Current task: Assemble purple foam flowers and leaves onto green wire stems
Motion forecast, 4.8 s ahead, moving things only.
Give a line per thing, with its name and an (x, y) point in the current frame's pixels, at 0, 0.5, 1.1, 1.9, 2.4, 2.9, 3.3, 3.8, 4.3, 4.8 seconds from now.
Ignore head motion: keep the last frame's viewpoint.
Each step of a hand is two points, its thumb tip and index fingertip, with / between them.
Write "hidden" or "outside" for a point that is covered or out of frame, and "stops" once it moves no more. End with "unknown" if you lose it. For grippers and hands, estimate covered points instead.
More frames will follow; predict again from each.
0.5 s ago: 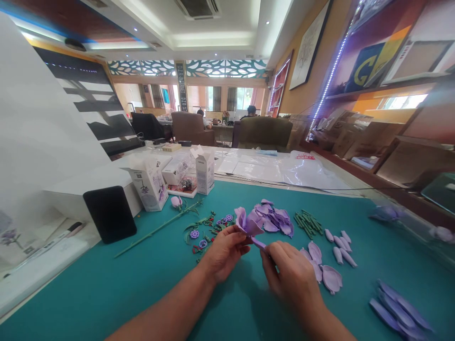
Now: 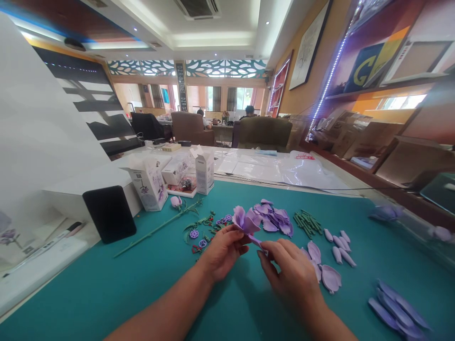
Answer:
purple flower head: (246, 222) (248, 224) (256, 227) (236, 212) (236, 213) (237, 214) (238, 217) (241, 220) (242, 221) (244, 222)
purple petal: (257, 243) (258, 242) (256, 244) (236, 225) hidden hidden hidden hidden hidden hidden
purple petal: hidden hidden hidden (271, 228) (267, 221) (272, 230) (271, 226) (261, 240) (257, 240) (257, 241)
left hand: (247, 233)/(244, 230) (249, 236)/(250, 233) (255, 240)/(248, 231) (233, 222)/(231, 218) (233, 223)/(233, 218) (235, 224)/(234, 220) (235, 224)/(235, 221) (239, 231)/(238, 222) (241, 233)/(239, 223) (242, 235)/(238, 225)
right hand: (264, 249)/(260, 253) (266, 250)/(264, 256) (265, 251)/(263, 260) (279, 235)/(271, 230) (271, 230)/(268, 234) (277, 230)/(275, 234) (268, 229)/(273, 226) (265, 244)/(263, 249) (262, 244)/(258, 248) (262, 246)/(258, 249)

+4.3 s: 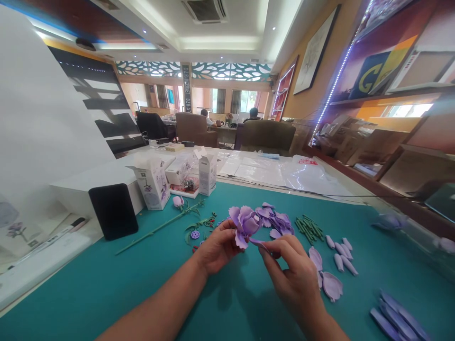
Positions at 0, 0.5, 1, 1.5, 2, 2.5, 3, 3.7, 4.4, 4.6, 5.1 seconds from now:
purple flower head: (245, 224) (247, 225) (248, 225) (251, 226) (253, 226) (255, 226) (257, 227) (257, 228) (238, 214) (239, 215) (240, 219)
left hand: (243, 235)/(241, 226) (244, 237)/(240, 227) (245, 237)/(238, 229) (245, 237)/(242, 226) (247, 238)/(242, 229) (248, 237)/(244, 230) (253, 241)/(244, 229) (251, 245)/(243, 232) (237, 224)/(230, 218) (237, 226)/(231, 220) (236, 227)/(234, 222)
right hand: (264, 248)/(260, 251) (264, 249)/(260, 253) (265, 249)/(260, 254) (264, 248)/(261, 253) (265, 248)/(263, 256) (265, 247)/(263, 254) (263, 246)/(262, 253) (264, 244)/(263, 248) (292, 231)/(286, 226) (280, 237)/(272, 228) (276, 238)/(272, 238)

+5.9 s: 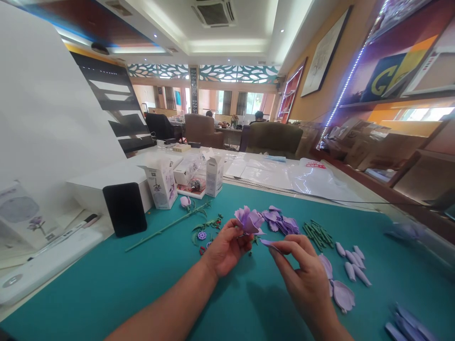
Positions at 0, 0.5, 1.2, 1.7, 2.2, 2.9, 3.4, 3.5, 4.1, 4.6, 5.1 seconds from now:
purple flower head: (249, 221) (251, 223) (255, 226) (256, 225) (256, 225) (256, 225) (256, 226) (257, 226) (258, 228) (259, 230) (251, 222)
left hand: (247, 230)/(242, 224) (249, 233)/(245, 224) (252, 236)/(246, 230) (253, 237)/(244, 232) (255, 238)/(244, 233) (255, 239)/(245, 233) (254, 238)/(245, 233) (254, 239)/(247, 231) (256, 239)/(251, 231) (256, 242)/(248, 230) (247, 228)/(243, 224)
right hand: (275, 249)/(270, 248) (272, 249)/(271, 258) (270, 253)/(271, 264) (270, 252)/(272, 264) (271, 251)/(273, 263) (271, 251)/(271, 262) (270, 250)/(268, 257) (271, 249)/(268, 256) (275, 251)/(272, 256) (272, 253)/(270, 259) (309, 239)/(303, 232)

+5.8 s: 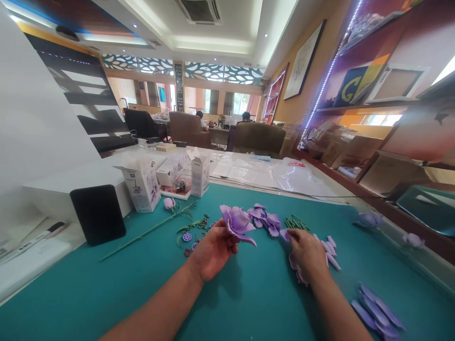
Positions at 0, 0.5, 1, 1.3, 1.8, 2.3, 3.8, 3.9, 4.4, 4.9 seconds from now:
purple flower head: (237, 223) (237, 223) (235, 224) (236, 225) (236, 226) (238, 230) (246, 234) (246, 234) stops
purple petal: (247, 240) (247, 241) (246, 241) (245, 245) (244, 247) (245, 251) hidden hidden hidden hidden
purple petal: (285, 234) (279, 233) (274, 230) (274, 229) (267, 241) (254, 247) (252, 249) (252, 249) (255, 245) (256, 244)
left hand: (231, 228)/(230, 224) (231, 228)/(228, 226) (228, 227)/(229, 224) (227, 228)/(229, 226) (226, 229)/(230, 223) (230, 231)/(235, 220) (236, 242)/(236, 230) (237, 243)/(236, 230) (240, 243)/(235, 234) (241, 243)/(236, 235)
right hand: (292, 235)/(286, 233) (285, 233)/(274, 222) (274, 232)/(271, 227) (272, 233)/(279, 244) (267, 246)/(263, 249) (263, 251)/(259, 250) (258, 252)/(252, 253) (260, 250)/(254, 252) (259, 246)/(258, 252) (258, 245)/(257, 246)

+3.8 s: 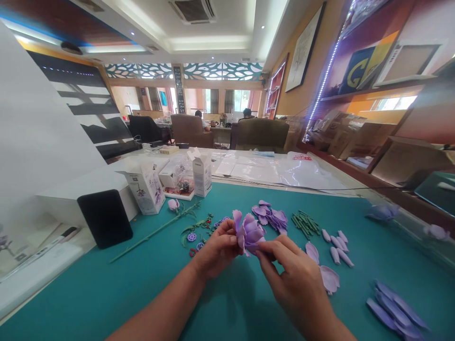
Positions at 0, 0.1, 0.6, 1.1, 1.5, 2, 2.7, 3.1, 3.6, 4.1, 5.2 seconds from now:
purple flower head: (248, 232) (249, 232) (251, 232) (252, 233) (251, 233) (250, 232) (249, 234) (248, 236) (246, 237) (241, 238) (246, 244)
left hand: (238, 241)/(238, 228) (239, 242)/(238, 229) (243, 242)/(238, 232) (244, 242)/(239, 234) (244, 242)/(240, 235) (241, 243)/(242, 227) (244, 236)/(246, 223) (241, 234)/(242, 227) (241, 230)/(245, 233) (221, 219)/(245, 228) (232, 225)/(248, 233)
right hand: (261, 250)/(256, 252) (263, 249)/(257, 250) (262, 245)/(261, 251) (262, 244)/(261, 245) (262, 243)/(263, 249) (261, 251)/(256, 252) (258, 254)/(253, 254) (282, 233)/(275, 229) (267, 230)/(261, 233) (258, 234)/(253, 230) (258, 238)/(254, 229)

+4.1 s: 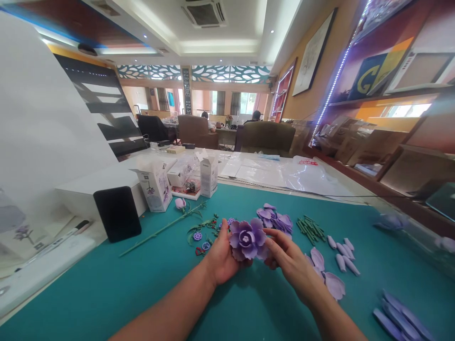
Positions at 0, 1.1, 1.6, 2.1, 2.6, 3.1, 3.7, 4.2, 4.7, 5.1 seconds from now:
purple flower head: (247, 240) (251, 245) (250, 241) (248, 240) (248, 240) (248, 237) (247, 235) (245, 232) stops
left hand: (228, 219)/(251, 229) (239, 226)/(254, 235) (234, 219)/(251, 231) (254, 239)/(249, 228) (254, 240)/(250, 229) (231, 217)/(251, 225) (250, 235)/(247, 224) (240, 223)/(245, 222) (224, 215)/(243, 217) (226, 215)/(247, 218)
right hand: (265, 236)/(259, 232) (265, 240)/(260, 231) (271, 234)/(264, 234) (262, 241)/(263, 246) (261, 242)/(262, 247) (268, 236)/(264, 237) (261, 246)/(262, 241) (272, 237)/(271, 233) (334, 284)/(320, 285) (256, 230)/(256, 224)

